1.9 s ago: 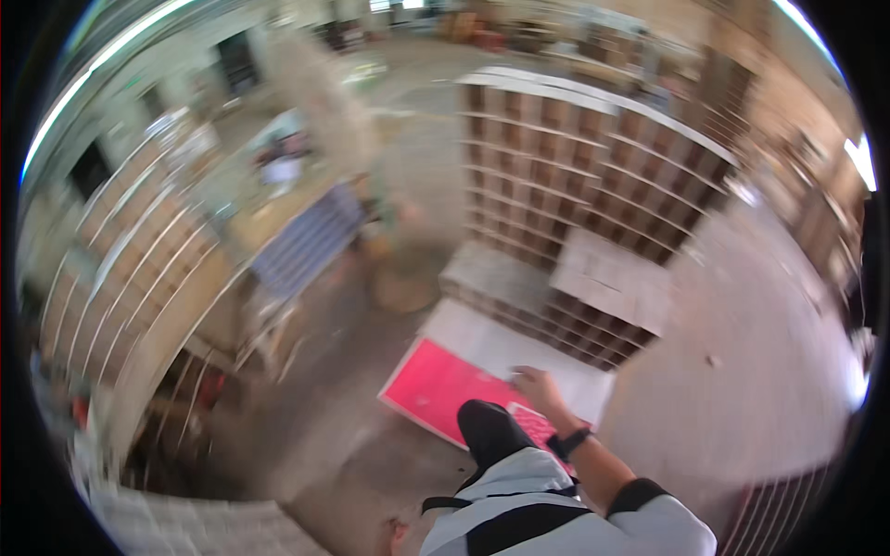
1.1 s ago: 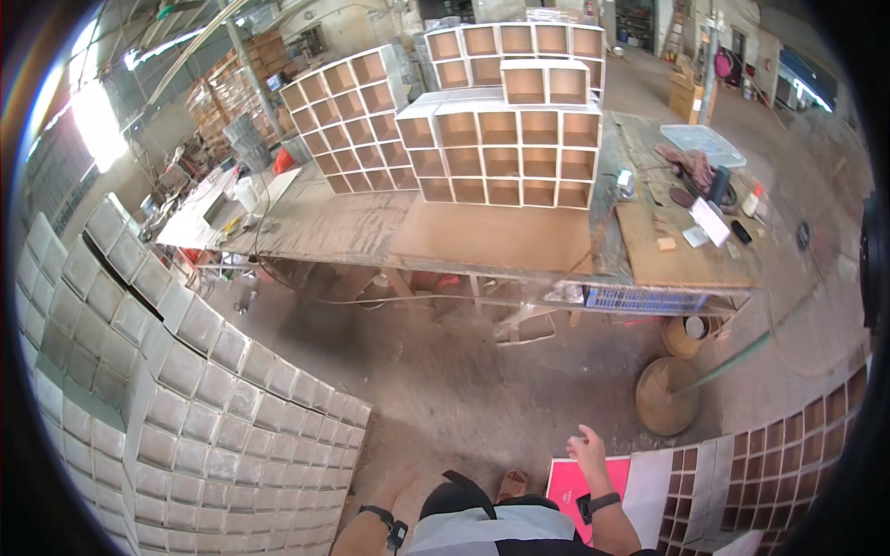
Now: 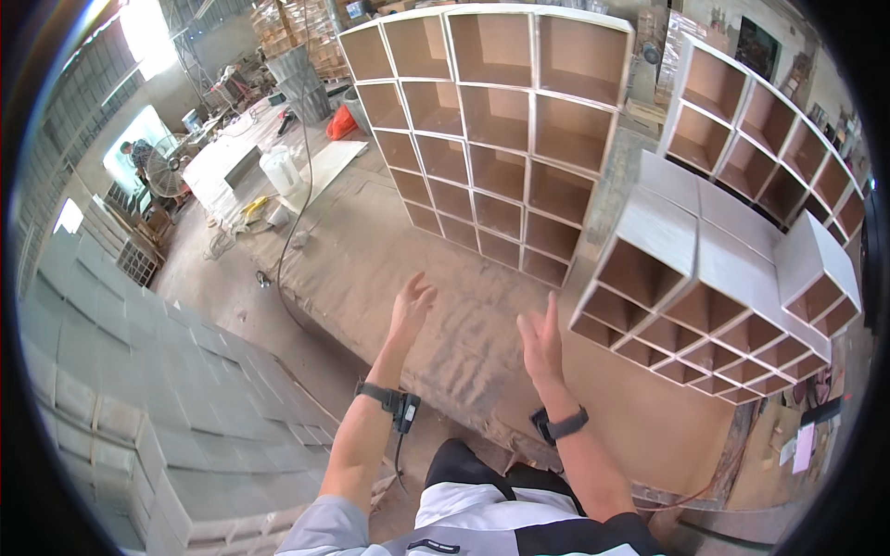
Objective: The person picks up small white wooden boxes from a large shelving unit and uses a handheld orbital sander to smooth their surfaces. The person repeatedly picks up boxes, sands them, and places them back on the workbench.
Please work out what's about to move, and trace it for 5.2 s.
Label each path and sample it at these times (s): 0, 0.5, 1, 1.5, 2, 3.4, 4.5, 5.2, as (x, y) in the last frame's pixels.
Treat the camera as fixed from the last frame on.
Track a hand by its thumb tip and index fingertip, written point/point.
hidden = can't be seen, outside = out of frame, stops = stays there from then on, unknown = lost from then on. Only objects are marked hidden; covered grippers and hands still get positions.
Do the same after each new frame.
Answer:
stack of white wooden boxes: (487, 146) (487, 146) (481, 158) (479, 151) (463, 153) (534, 171) (534, 280) outside
left hand: (433, 290)/(422, 274) (433, 213)/(443, 215) (446, 213)/(451, 215) (447, 215)/(448, 210) (434, 229)/(432, 221) (486, 182)/(497, 175) (551, 250)/(562, 258) (506, 503)/(523, 516)
right hand: (521, 323)/(553, 296) (528, 256)/(552, 249) (525, 254)/(532, 254) (521, 258)/(533, 248) (518, 262)/(521, 254) (526, 260)/(544, 259) (476, 315)/(481, 323) (399, 507)/(402, 518)

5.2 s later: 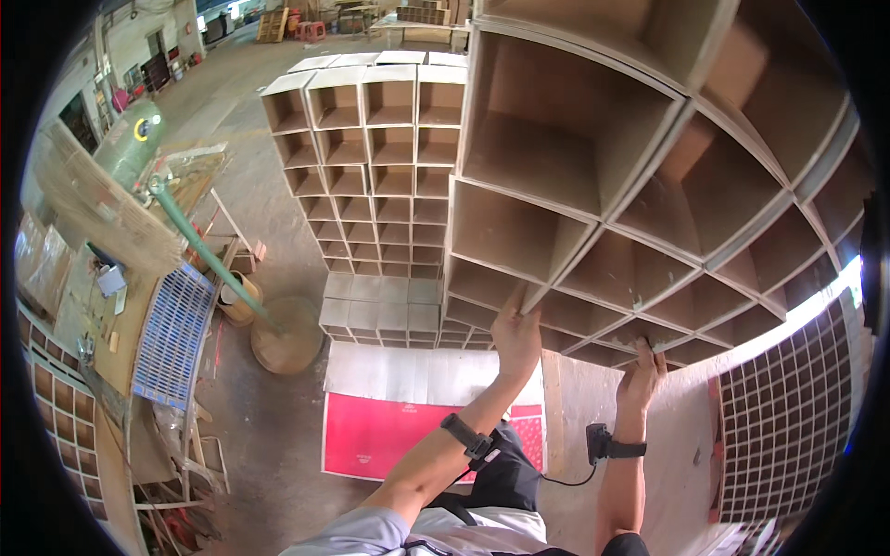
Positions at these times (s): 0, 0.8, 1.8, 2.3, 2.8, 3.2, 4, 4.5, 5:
stack of white wooden boxes: (654, 229) (567, 185) (540, 199) (518, 211) (530, 184) (519, 178) (543, 168) (548, 167) (533, 175)
left hand: (534, 304)/(524, 281) (508, 220)/(501, 213) (487, 227)/(481, 222) (478, 238)/(467, 238) (485, 225)/(487, 213) (547, 124)/(553, 87) (584, 129)/(587, 102) (625, 152)/(622, 108) (614, 149)/(615, 116)
right hand: (640, 349)/(641, 333) (573, 244)/(576, 239) (552, 241)/(552, 235) (546, 245)/(546, 245) (598, 242)/(602, 237) (613, 203)/(611, 195) (631, 195)/(621, 188) (625, 177)/(607, 173) (612, 135)/(593, 133)

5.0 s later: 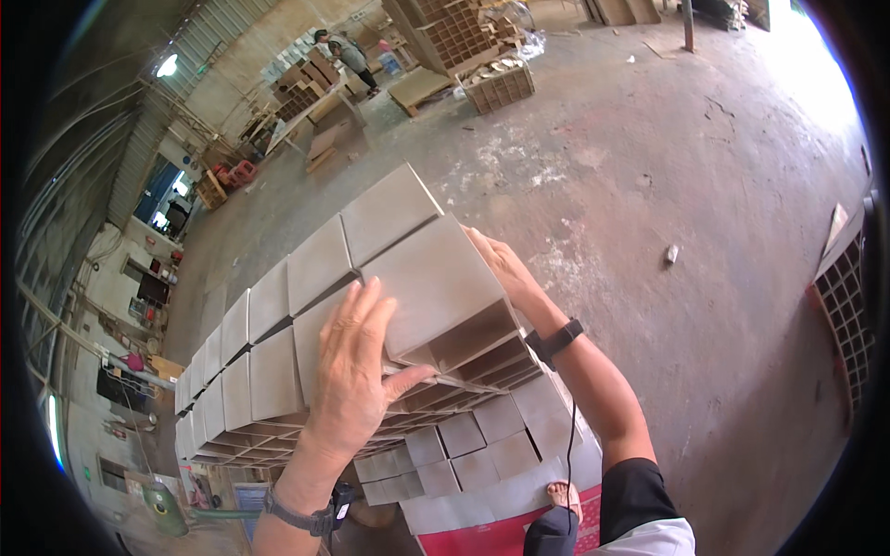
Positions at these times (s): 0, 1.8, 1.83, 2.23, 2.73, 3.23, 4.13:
stack of white wooden boxes: (396, 389) (386, 383) (386, 381) (380, 391) (354, 378) (342, 364) (328, 381)
left hand: (430, 371)/(390, 298) (418, 369)/(394, 285) (419, 369)/(396, 285) (416, 370)/(397, 291) (401, 358)/(382, 290) (394, 355)/(365, 288) (401, 363)/(355, 292)
right hand: (468, 230)/(450, 234) (503, 392)/(516, 372) (497, 392)/(509, 374) (481, 392)/(489, 383) (477, 389)/(481, 379) (469, 390)/(478, 377) (519, 322)/(512, 320)

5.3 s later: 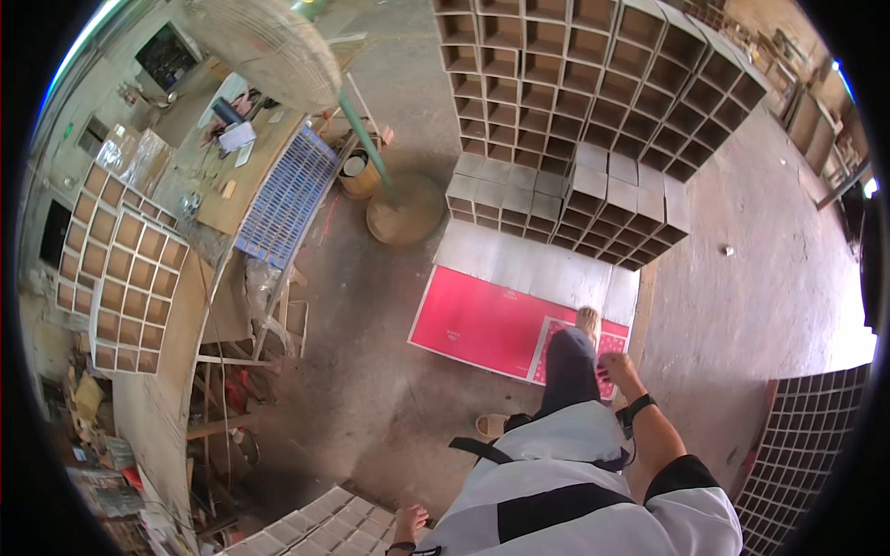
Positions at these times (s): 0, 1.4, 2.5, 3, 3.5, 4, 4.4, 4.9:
handheld orbital sander: hidden (208, 210) (208, 210) (210, 212) (216, 214) (200, 195) (207, 242) (197, 260)
left hand: (420, 502)/(424, 501) (354, 476)/(358, 475) (222, 341)/(228, 340) (220, 345)/(225, 347) (224, 349)/(227, 350) (207, 331)/(212, 333) (184, 271)/(197, 268) (201, 283)/(213, 281)
right hand: (600, 356)/(596, 360) (311, 345)/(318, 348) (220, 222)/(226, 212) (210, 222)/(215, 201) (211, 221)/(214, 200) (199, 187)/(208, 184) (211, 225)/(216, 233) (200, 245)/(206, 249)

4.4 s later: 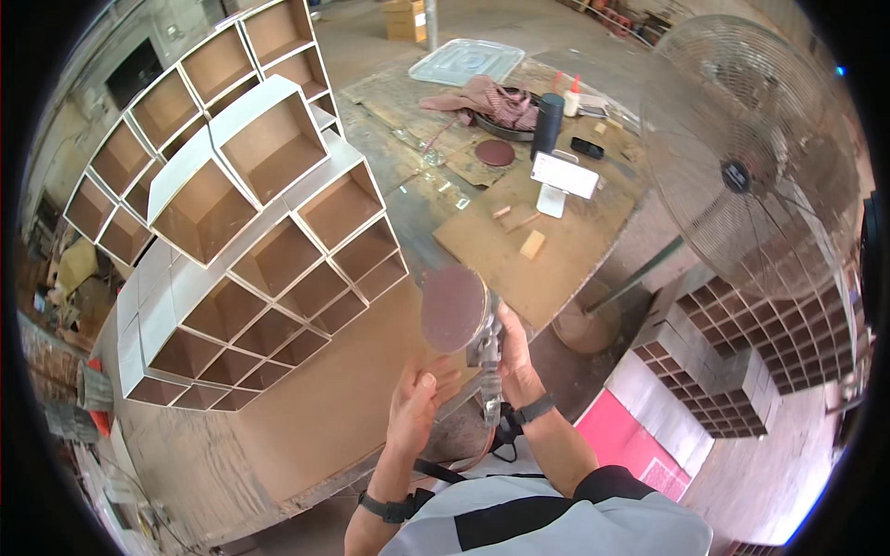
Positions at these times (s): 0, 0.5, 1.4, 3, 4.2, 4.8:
handheld orbital sander: (466, 313) (450, 350) (474, 288) (530, 303) (426, 334) (339, 375)
white two-compartment wooden box: (236, 167) (236, 167) (236, 167) (220, 177) (358, 394) (364, 398)
left hand: (432, 377)/(428, 350) (464, 413)/(466, 396) (420, 405)/(411, 392) (222, 167)/(212, 203) (385, 409)/(373, 402) (396, 409)/(384, 399)
right hand: (500, 300)/(479, 297) (480, 340)/(460, 326) (512, 271)/(481, 271) (565, 286)/(535, 284) (452, 306)/(428, 292) (351, 368)/(333, 326)

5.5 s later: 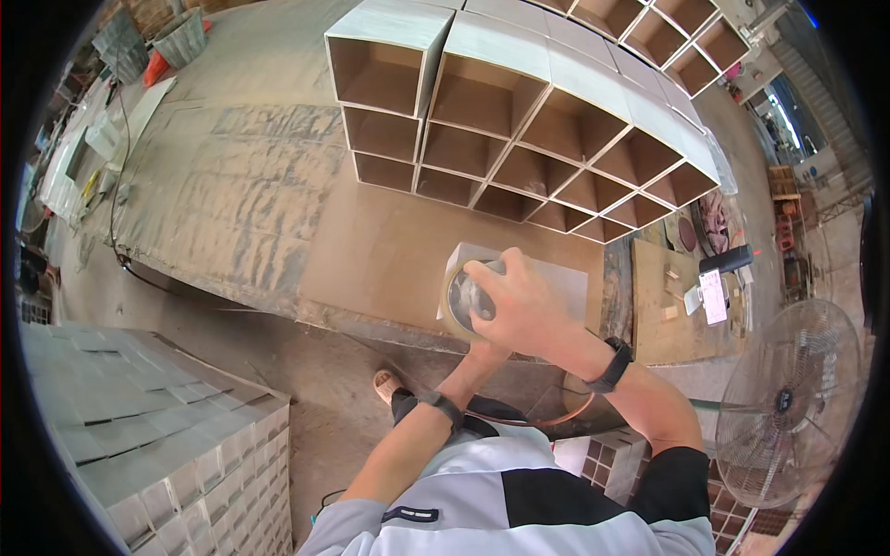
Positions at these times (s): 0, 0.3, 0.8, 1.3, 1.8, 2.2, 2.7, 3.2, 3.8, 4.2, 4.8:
handheld orbital sander: (473, 295) (472, 286) (493, 244) (560, 267) (549, 309) (597, 283) (650, 330) (659, 302) (558, 261) (464, 256) (476, 260)
white two-compartment wooden box: (515, 295) (515, 294) (511, 293) (508, 296) (502, 298) (504, 296) (492, 289) (473, 278) (481, 277) (486, 295) (488, 296)
left hand: (522, 309)/(519, 290) (521, 291)/(511, 268) (515, 320)/(517, 302) (507, 333)/(510, 311) (505, 330)/(509, 308) (503, 326)/(504, 313) (495, 317)/(492, 305) (462, 287)/(476, 278) (484, 315)/(484, 295) (492, 333)/(492, 312) (493, 328)/(493, 312)
right hand: (482, 306)/(474, 264) (490, 276)/(483, 238) (489, 263)/(489, 234) (549, 285)/(556, 245) (554, 322)/(558, 280) (597, 281)/(605, 249) (660, 336)/(670, 321) (671, 305)/(683, 277) (562, 268)/(569, 222) (471, 265)/(469, 226) (478, 274)/(476, 230)

